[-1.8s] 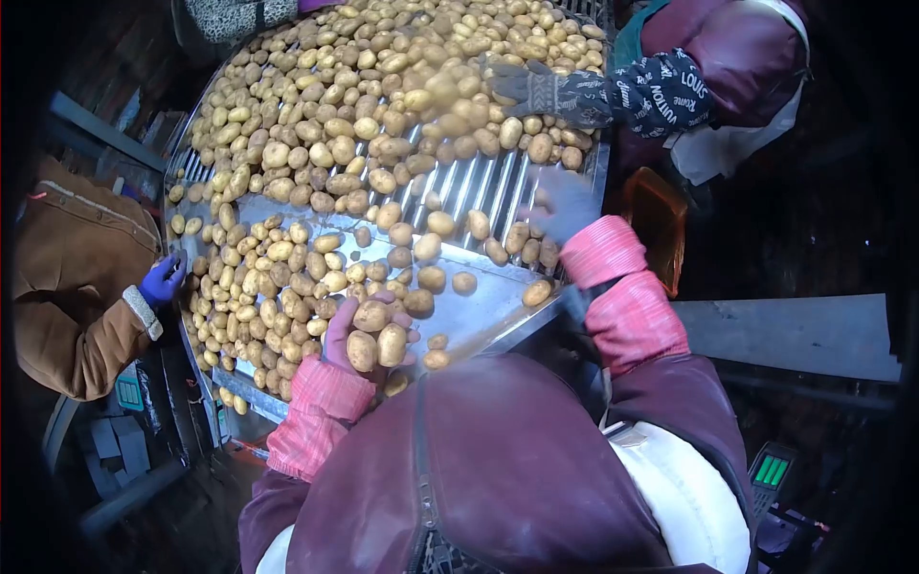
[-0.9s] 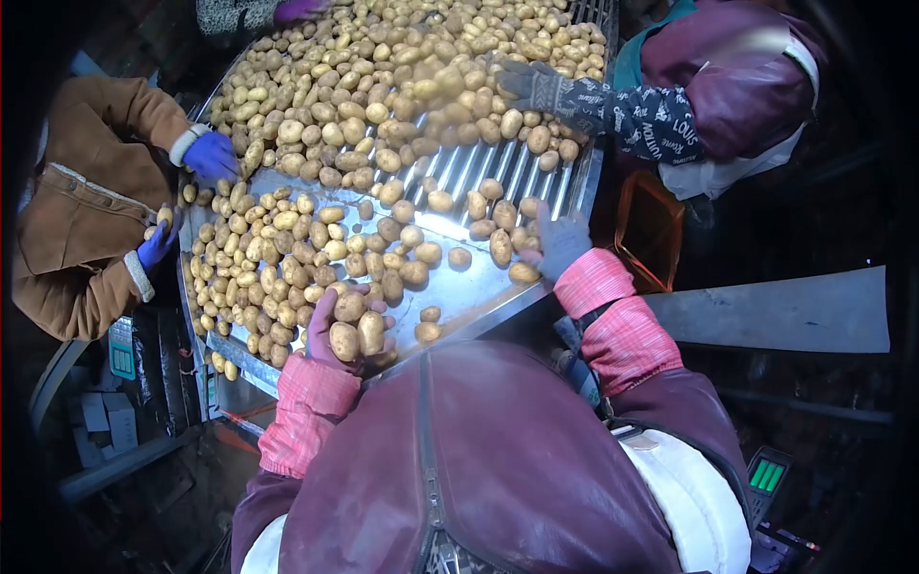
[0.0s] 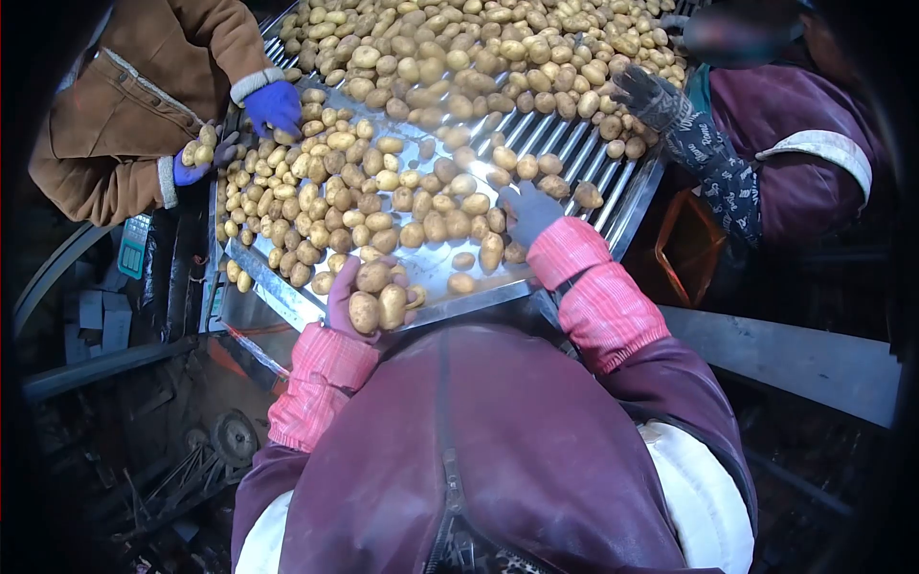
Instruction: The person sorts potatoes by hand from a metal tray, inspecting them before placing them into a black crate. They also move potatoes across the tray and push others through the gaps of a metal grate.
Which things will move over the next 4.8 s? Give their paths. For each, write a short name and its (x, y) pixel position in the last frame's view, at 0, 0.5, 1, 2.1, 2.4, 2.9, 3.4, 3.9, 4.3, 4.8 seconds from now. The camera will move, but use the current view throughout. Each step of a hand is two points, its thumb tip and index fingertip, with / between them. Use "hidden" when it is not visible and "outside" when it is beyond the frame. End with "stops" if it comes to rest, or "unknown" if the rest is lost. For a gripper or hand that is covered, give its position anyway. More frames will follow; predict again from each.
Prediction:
handful of yellow potatoes: (378, 297) (393, 294) (394, 300) (371, 304) (373, 302) (385, 318) (467, 345) (496, 366) (485, 361) (584, 399)
handful of brownish potatoes: hidden hidden hidden (539, 219) (549, 240) (482, 254) (588, 320) (592, 359) (556, 345) hidden
left hand: (349, 259)/(391, 260) (360, 254)/(416, 251) (359, 260)/(416, 262) (343, 260)/(399, 270) (351, 256)/(400, 273) (358, 276)/(409, 286) (447, 298)/(495, 314) (487, 323)/(525, 341) (472, 318)/(510, 335) (603, 366)/(609, 389)
right hand: (509, 223)/(505, 198) (512, 259)/(504, 219) (543, 190)/(549, 162) (556, 194)/(530, 189) (565, 218)/(542, 210) (471, 264)/(476, 237) (619, 306)/(586, 285) (609, 346)/(591, 335) (563, 316)/(549, 306) (611, 396)/(595, 382)

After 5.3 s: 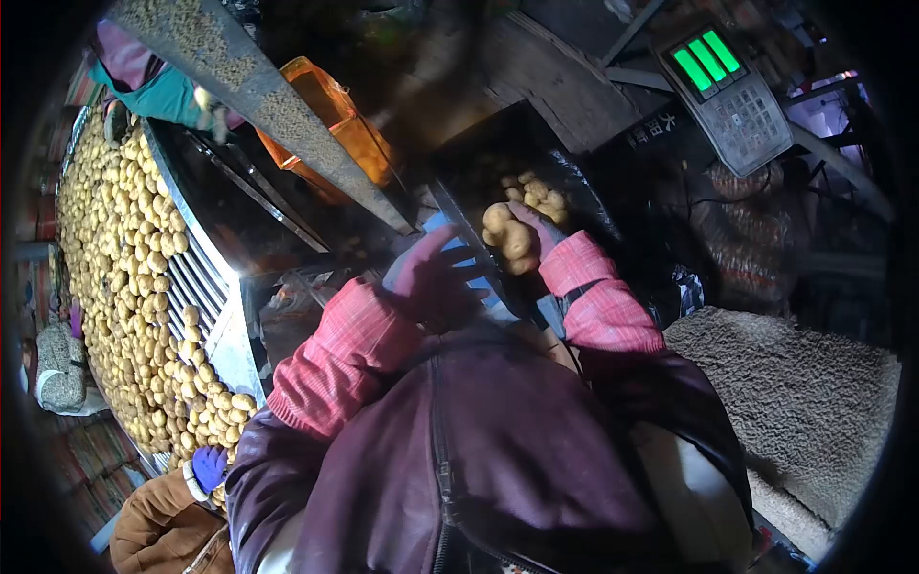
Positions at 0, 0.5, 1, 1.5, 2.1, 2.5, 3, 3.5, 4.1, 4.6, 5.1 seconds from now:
handful of yellow potatoes: (510, 235) (535, 202) hidden hidden hidden hidden hidden hidden hidden hidden hidden
metal divider bar: (291, 509) (291, 509) (291, 509) (291, 509) (291, 509) (291, 509) (284, 512) (274, 523) (181, 409) (254, 420) outside
left hand: (439, 231)/(465, 230) (263, 356)/(231, 342) (276, 361)/(240, 357) (270, 388)/(234, 381) (302, 510)/(284, 505) (310, 506)/(288, 490) (312, 492)/(294, 486) (287, 502)/(272, 500) (268, 453)/(246, 448) (281, 461)/(276, 459) (268, 485)/(258, 484)
right hand: (512, 213)/(501, 218) (536, 209)/(555, 196) (516, 193)/(513, 178) (235, 333)/(216, 334) (232, 344)/(227, 341) (243, 380)/(231, 372) (260, 406)/(237, 399) (264, 452)/(245, 442) (204, 401)/(194, 396) (252, 392)/(246, 398) outside

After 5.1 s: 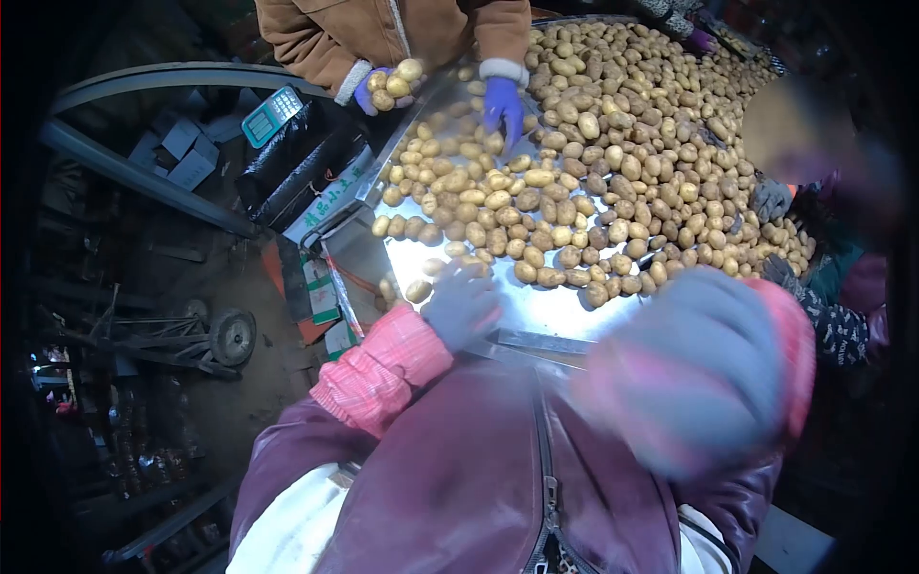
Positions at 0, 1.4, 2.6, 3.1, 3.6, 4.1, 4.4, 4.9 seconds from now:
handful of large potatoes: hidden hidden (536, 240) (517, 255) (508, 254) (507, 228) (505, 250) (501, 264)
left hand: (491, 312)/(497, 297) (479, 282)/(485, 249) (516, 219)/(533, 222) (526, 217)/(547, 216) (514, 222)/(535, 223) (479, 203)/(519, 205) (483, 211)/(527, 225) (487, 223)/(528, 228)
right hand: (632, 474)/(631, 482) (508, 275)/(508, 244) (571, 206)/(571, 189) (578, 195)/(582, 167) (573, 140)/(573, 125) (544, 190)/(535, 173) (551, 153)/(542, 138) (554, 167)/(550, 152)

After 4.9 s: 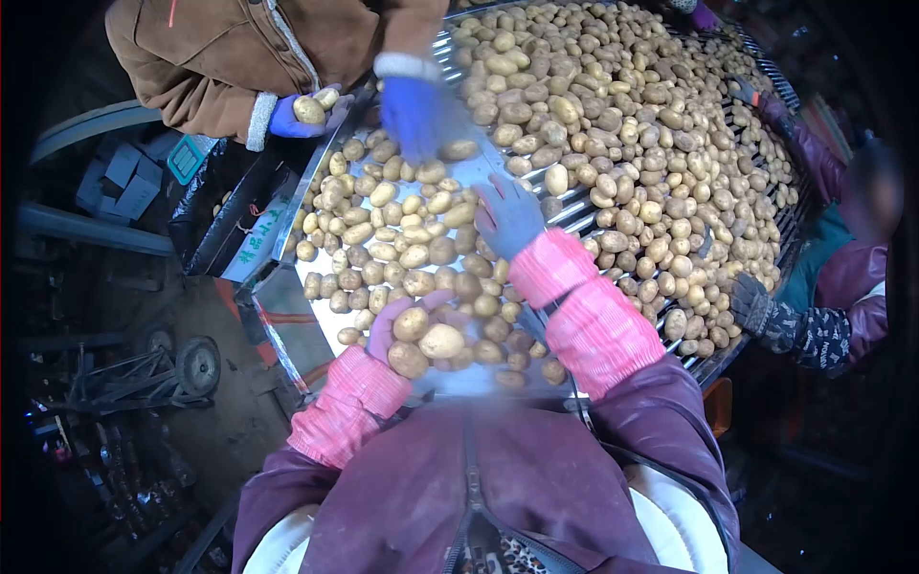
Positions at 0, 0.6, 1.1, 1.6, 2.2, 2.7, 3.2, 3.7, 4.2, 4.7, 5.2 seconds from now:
handful of large potatoes: (422, 340) (416, 344) (423, 356) (412, 360) (436, 393) (415, 391) (415, 387) (414, 385) (392, 389) (397, 396) (398, 393)
left hand: (402, 295)/(451, 293) (395, 298)/(447, 303) (403, 310)/(455, 308) (401, 326)/(439, 311) (418, 340)/(470, 352) (384, 350)/(440, 349) (379, 350)/(434, 346) (378, 346)/(438, 345) (350, 355)/(407, 345) (357, 362)/(408, 353) (358, 357)/(415, 354)
right hand: (483, 207)/(477, 189) (503, 211)/(502, 194) (494, 249)/(507, 229) (536, 189)/(540, 164) (446, 378)/(440, 345) (624, 314)/(638, 292) (579, 330)/(583, 303) (558, 300)/(559, 279) (572, 357)/(580, 334) (589, 315)/(594, 289) (606, 262)/(610, 232)

